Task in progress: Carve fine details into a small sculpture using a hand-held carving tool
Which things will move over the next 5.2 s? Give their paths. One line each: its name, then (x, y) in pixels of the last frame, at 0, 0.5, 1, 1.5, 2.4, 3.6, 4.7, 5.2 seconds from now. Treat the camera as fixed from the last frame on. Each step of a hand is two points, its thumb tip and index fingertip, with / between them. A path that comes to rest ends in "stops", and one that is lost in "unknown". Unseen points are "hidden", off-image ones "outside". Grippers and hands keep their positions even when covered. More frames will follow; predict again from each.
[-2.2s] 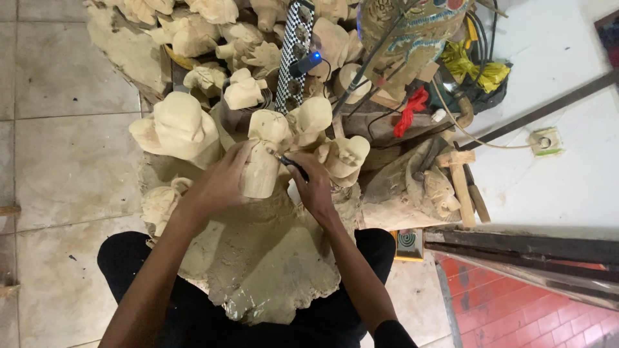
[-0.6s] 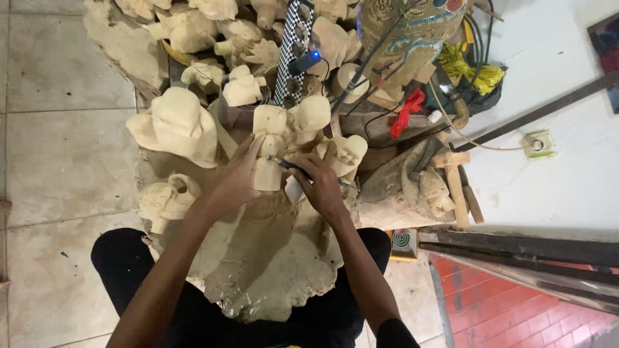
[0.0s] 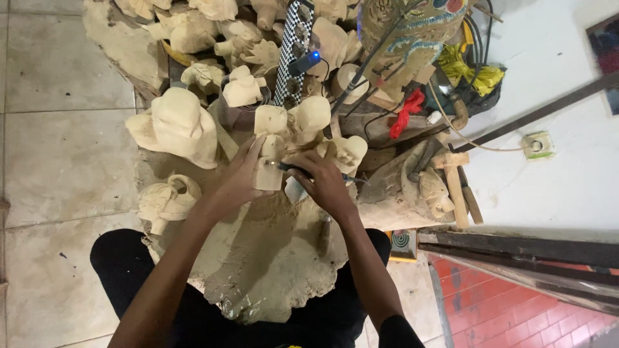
black pen-style rotary carving tool: (298, 170) (297, 167) (298, 167) (298, 167) (297, 184) (295, 170) (295, 168) (300, 156)
right hand: (285, 171)/(286, 164) (288, 168)/(287, 159) (290, 168)/(287, 160) (291, 169)/(288, 161) (289, 185)/(284, 178) (290, 170)/(286, 161) (287, 169)/(287, 161) (294, 152)/(294, 145)

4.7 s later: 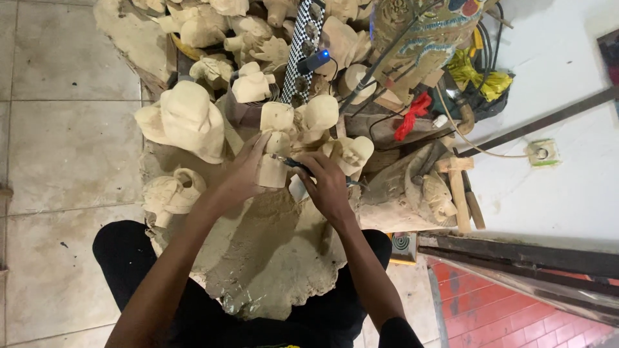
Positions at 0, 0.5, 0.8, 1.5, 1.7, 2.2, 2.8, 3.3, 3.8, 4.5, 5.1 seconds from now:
black pen-style rotary carving tool: (302, 166) (307, 155) (307, 158) (307, 160) (307, 161) (304, 165) (303, 167) (304, 174) (304, 175) (309, 170) (309, 171)
left hand: (282, 194)/(270, 131) (287, 191)/(269, 129) (279, 198)/(271, 138) (275, 185)/(272, 139) (278, 201)/(270, 141) (275, 193)/(270, 140) (273, 200)/(268, 132) (289, 194)/(266, 130) (291, 197)/(273, 138) (289, 183)/(281, 136) (295, 189)/(278, 137)
right hand: (294, 167)/(294, 159) (301, 151)/(301, 144) (297, 153)/(295, 144) (299, 157)/(299, 151) (300, 156)/(298, 149) (297, 161)/(295, 155) (296, 163)/(295, 156) (297, 172)/(297, 165) (295, 172)/(295, 165) (300, 168)/(302, 162) (298, 170)/(301, 163)

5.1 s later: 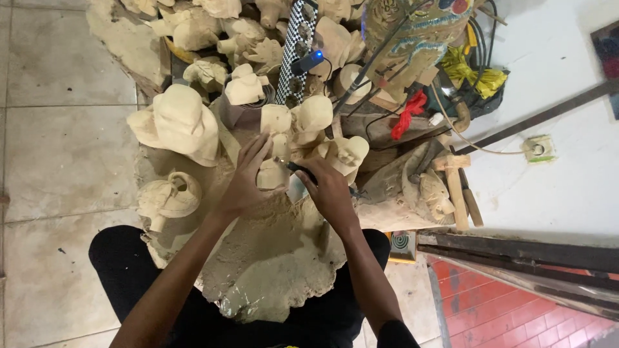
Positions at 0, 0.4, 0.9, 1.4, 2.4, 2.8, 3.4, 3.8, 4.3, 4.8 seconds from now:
black pen-style rotary carving tool: (304, 171) (305, 171) (304, 172) (299, 174) (304, 173) (307, 176) (306, 178) (300, 185) (301, 191) (307, 180)
left hand: (290, 189)/(272, 138) (291, 189)/(275, 139) (292, 187)/(275, 139) (291, 187)/(273, 138) (289, 188)/(276, 143) (287, 192)/(275, 158) (285, 194)/(276, 157) (283, 192)/(273, 157) (263, 170)/(277, 147) (277, 178)/(280, 156)
right hand: (293, 171)/(295, 164) (296, 170)/(297, 162) (292, 170)/(294, 164) (288, 174)/(291, 166) (297, 172)/(296, 164) (299, 172)/(297, 166) (298, 175)/(298, 171) (293, 182)/(293, 177) (293, 192)/(292, 185) (298, 177)/(299, 171)

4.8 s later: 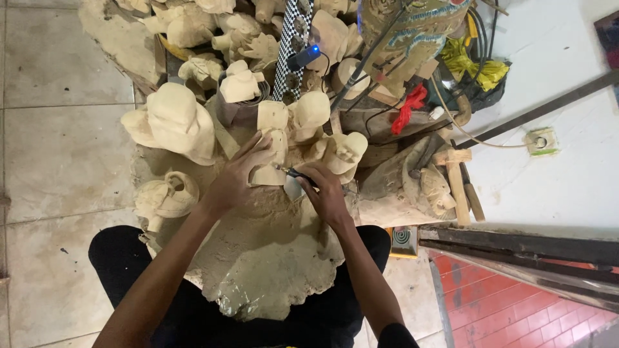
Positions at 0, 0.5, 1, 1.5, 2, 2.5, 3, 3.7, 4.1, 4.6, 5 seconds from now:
left hand: (273, 177)/(276, 154) (279, 192)/(277, 153) (281, 190)/(277, 150) (277, 188)/(273, 148) (276, 195)/(277, 150) (274, 190)/(276, 151) stops
right hand: (295, 175)/(296, 168) (296, 186)/(295, 179) (293, 177)/(292, 170) (289, 177)/(287, 171) (289, 185)/(285, 177) (295, 177)/(294, 170) (292, 187)/(290, 182) (286, 178)/(284, 172) (288, 174)/(285, 169) (283, 184)/(281, 177) (284, 181)/(282, 174)

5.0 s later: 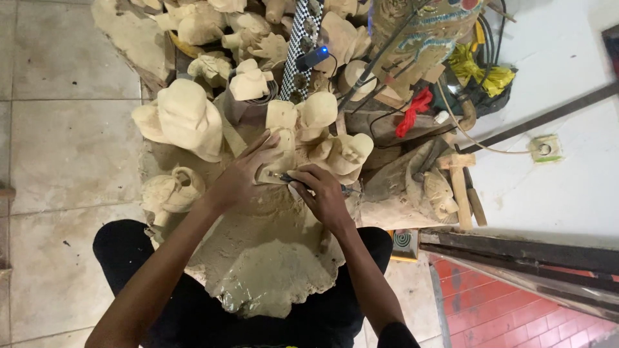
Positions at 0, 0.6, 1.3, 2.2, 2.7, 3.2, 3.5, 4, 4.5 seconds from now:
black pen-style rotary carving tool: (299, 181) (302, 189) (301, 186) (303, 180) (304, 184) (310, 172) (315, 156) stops
right hand: (290, 181)/(288, 175) (294, 189)/(290, 183) (292, 183)/(291, 177) (296, 178)/(296, 173) (297, 184)/(296, 177) (298, 169)/(300, 163) (310, 152)/(309, 144) (304, 154)/(307, 146) (303, 154)/(305, 145)

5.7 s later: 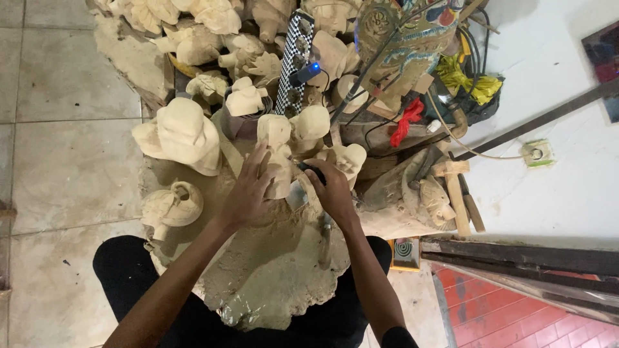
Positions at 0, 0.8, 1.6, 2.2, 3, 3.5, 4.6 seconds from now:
left hand: (277, 184)/(278, 172) (282, 184)/(290, 168) (298, 201)/(277, 131) (292, 168)/(272, 124) (291, 174)/(269, 123) (284, 168)/(265, 121) (285, 178)/(269, 125)

